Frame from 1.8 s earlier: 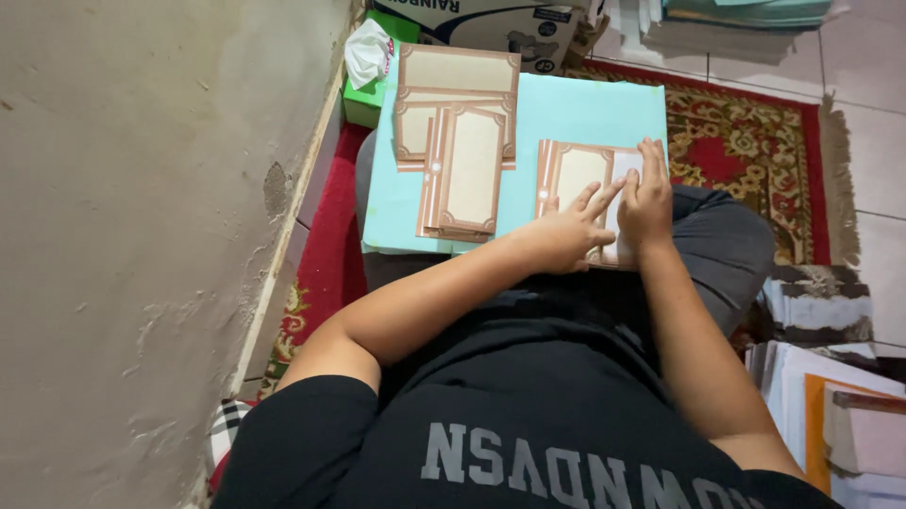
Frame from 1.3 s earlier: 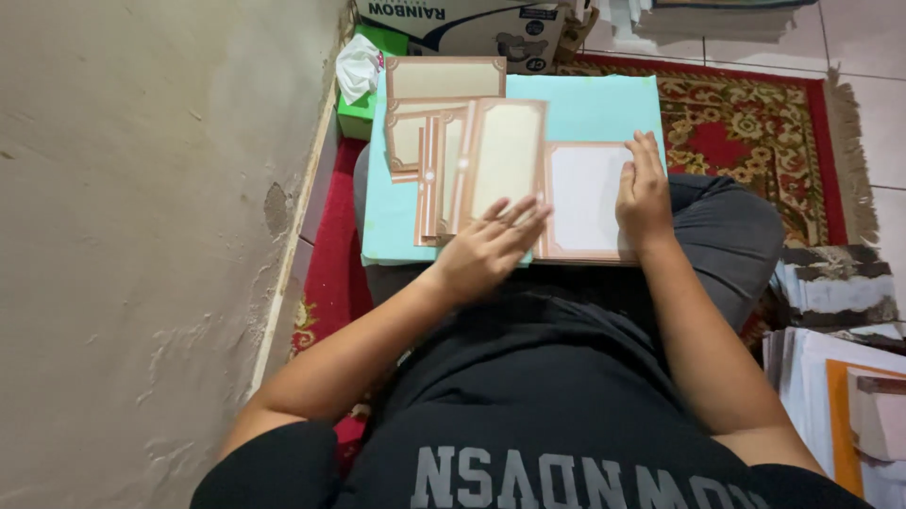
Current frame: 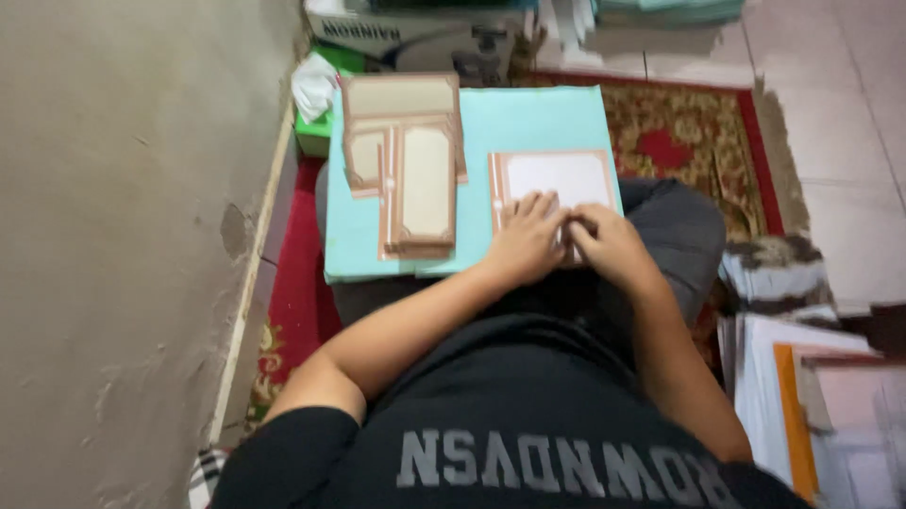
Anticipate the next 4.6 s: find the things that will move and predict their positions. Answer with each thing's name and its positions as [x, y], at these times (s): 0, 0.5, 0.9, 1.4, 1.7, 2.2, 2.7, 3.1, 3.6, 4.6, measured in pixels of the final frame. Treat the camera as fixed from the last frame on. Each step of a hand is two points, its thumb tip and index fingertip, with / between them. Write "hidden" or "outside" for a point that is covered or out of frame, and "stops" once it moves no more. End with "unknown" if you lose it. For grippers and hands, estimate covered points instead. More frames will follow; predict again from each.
brown-bordered cream card: [553, 191] [553, 191] [555, 201] [551, 202] [534, 194] [539, 197] [567, 197] [553, 193] [524, 188] [521, 202]
left hand: [560, 245]/[570, 215] [565, 245]/[561, 208] [563, 243]/[560, 208] [563, 242]/[559, 208] [570, 204]/[561, 212] [574, 213]/[562, 211] [566, 215]/[560, 210] [561, 253]/[559, 207] [560, 204]/[567, 182] [541, 199]/[543, 161]
right hand: [568, 225]/[565, 216] [589, 221]/[614, 205] [626, 208]/[625, 188] [613, 209]/[622, 191] [581, 217]/[577, 201] [587, 215]/[581, 202] [586, 225]/[581, 214] [571, 236]/[563, 210] [563, 248]/[551, 219] [550, 126]/[558, 122]

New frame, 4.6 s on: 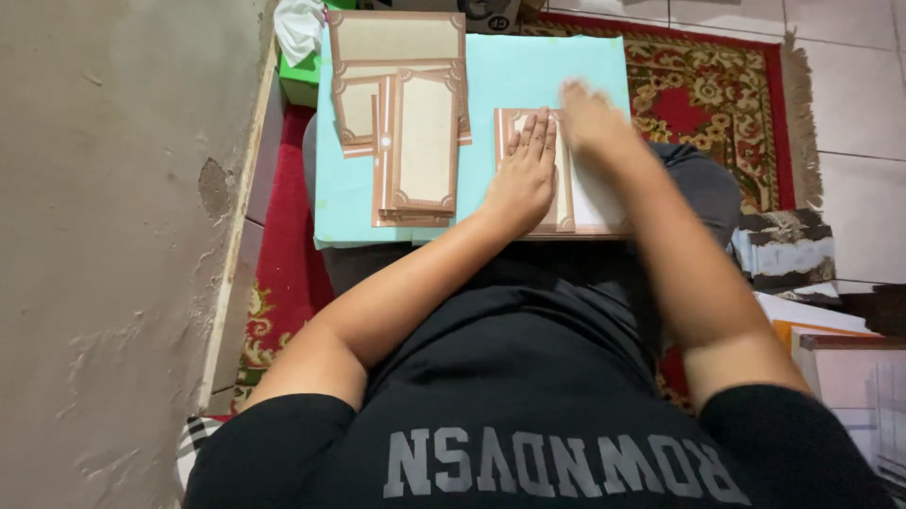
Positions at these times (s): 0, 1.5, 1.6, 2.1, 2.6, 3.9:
brown-bordered cream card: [539, 170] [538, 168] [541, 171] [537, 187] [535, 179] [521, 133]
left hand: [549, 164]/[554, 122] [535, 169]/[526, 126] [538, 171]/[528, 127] [573, 128]/[567, 88] [546, 92]/[536, 51] [536, 201]/[556, 175]
right hand: [566, 82]/[573, 79] [554, 104]/[577, 63] [569, 113]/[585, 57] [568, 230]/[572, 191] [570, 216]/[572, 179] [553, 178]/[547, 184]

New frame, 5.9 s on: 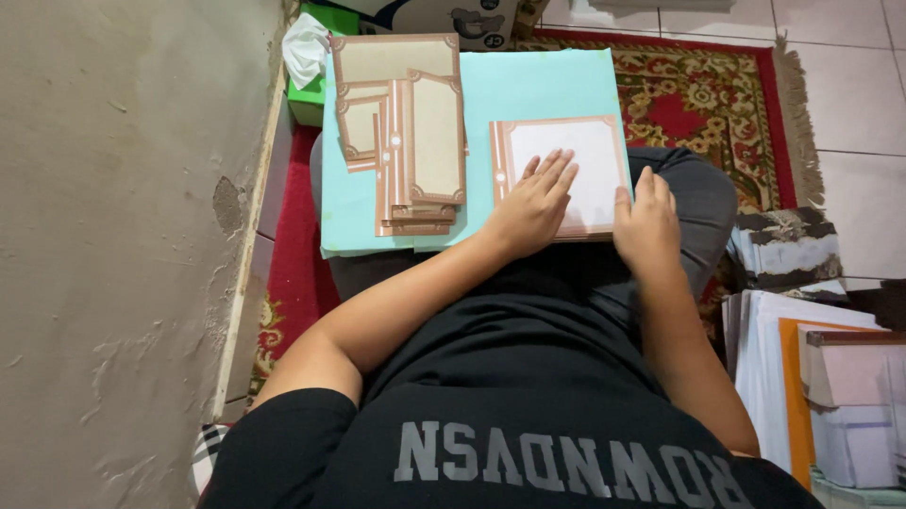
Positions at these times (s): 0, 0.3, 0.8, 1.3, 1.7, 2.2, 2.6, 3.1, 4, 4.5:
brown-bordered cream card: [562, 175] [562, 175] [562, 175] [562, 175] [562, 175] [562, 175] [562, 175] [579, 168] [571, 173] [568, 172]
left hand: [569, 197]/[579, 164] [517, 234]/[524, 222] [498, 245]/[504, 242] [563, 231]/[572, 215] [652, 264]/[694, 210] [548, 180]/[545, 136] [558, 190]/[570, 159] [567, 200]/[570, 178] [574, 228]/[573, 183] [574, 228]/[572, 182]
right hand: [622, 192]/[649, 170] [618, 191]/[629, 157] [530, 170]/[522, 136] [696, 153]/[630, 112] [695, 161]/[634, 121] [747, 196]/[677, 147] [643, 190]/[633, 158] [620, 202]/[640, 171] [617, 195]/[632, 176] [624, 191]/[624, 169]

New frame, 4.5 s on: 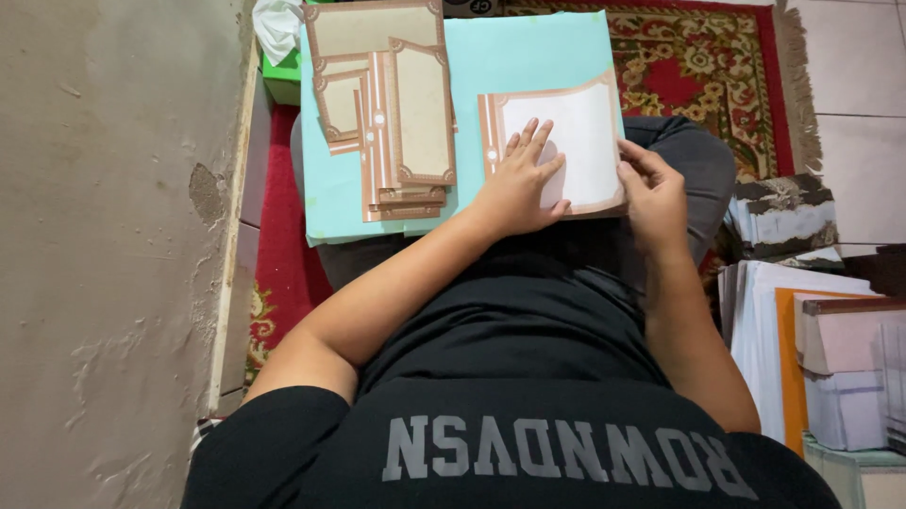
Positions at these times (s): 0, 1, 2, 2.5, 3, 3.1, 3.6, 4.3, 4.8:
brown-bordered cream card: [558, 150] [537, 142] [525, 160] [525, 165] [525, 164] [525, 163] [523, 150] [523, 147] [485, 104]
left hand: [566, 206]/[563, 158] [535, 166]/[550, 125] [545, 137]/[539, 102] [543, 140]/[539, 102] [546, 140]/[539, 104] [551, 133]/[542, 99] [644, 163]/[674, 122] [554, 179]/[568, 120] [459, 146]/[460, 105]
right hand: [618, 166]/[617, 143] [553, 195]/[534, 191] [555, 151]/[547, 109] [555, 134]/[551, 94] [552, 136]/[549, 96] [554, 136]/[554, 98] [599, 129]/[579, 92] [575, 177]/[577, 155] [531, 131]/[534, 159]

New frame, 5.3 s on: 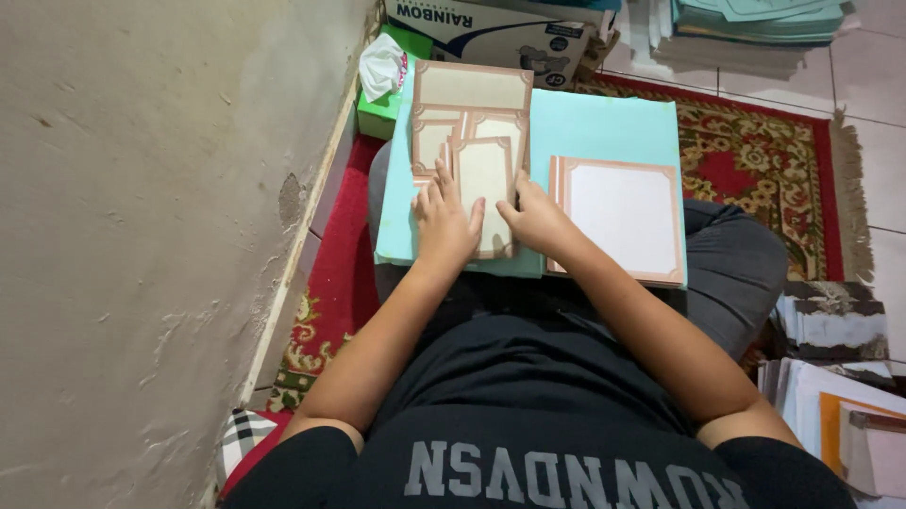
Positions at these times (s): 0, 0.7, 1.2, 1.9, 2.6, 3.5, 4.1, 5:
brown-bordered cream card: [617, 218] [617, 218] [617, 218] [617, 218] [617, 218] [625, 213] [605, 201] [583, 214]
left hand: [482, 201]/[437, 160] [600, 298]/[618, 239] [423, 204]/[410, 170] [572, 311]/[576, 308] [621, 250]/[624, 226] [617, 267]/[617, 229] [605, 266]/[611, 214] [608, 220]/[617, 187]
right hand: [492, 202]/[515, 169] [572, 200]/[527, 183] [588, 220]/[547, 202] [564, 353]/[570, 357] [652, 266]/[653, 260] [682, 228]/[671, 226] [623, 254]/[604, 244] [616, 245]/[611, 206]

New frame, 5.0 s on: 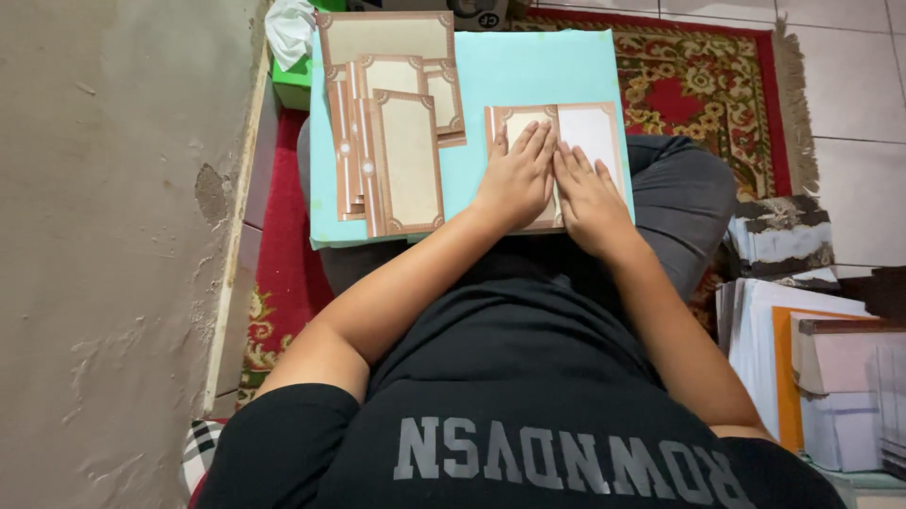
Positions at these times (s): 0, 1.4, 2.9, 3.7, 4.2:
left hand: [551, 169]/[557, 133] [547, 168]/[549, 128] [560, 141]/[560, 104] [612, 166]/[613, 96] [542, 231]/[560, 210]
right hand: [563, 194]/[554, 154] [563, 156]/[550, 118] [567, 197]/[566, 158] [617, 137]/[591, 135] [581, 161]/[574, 152]

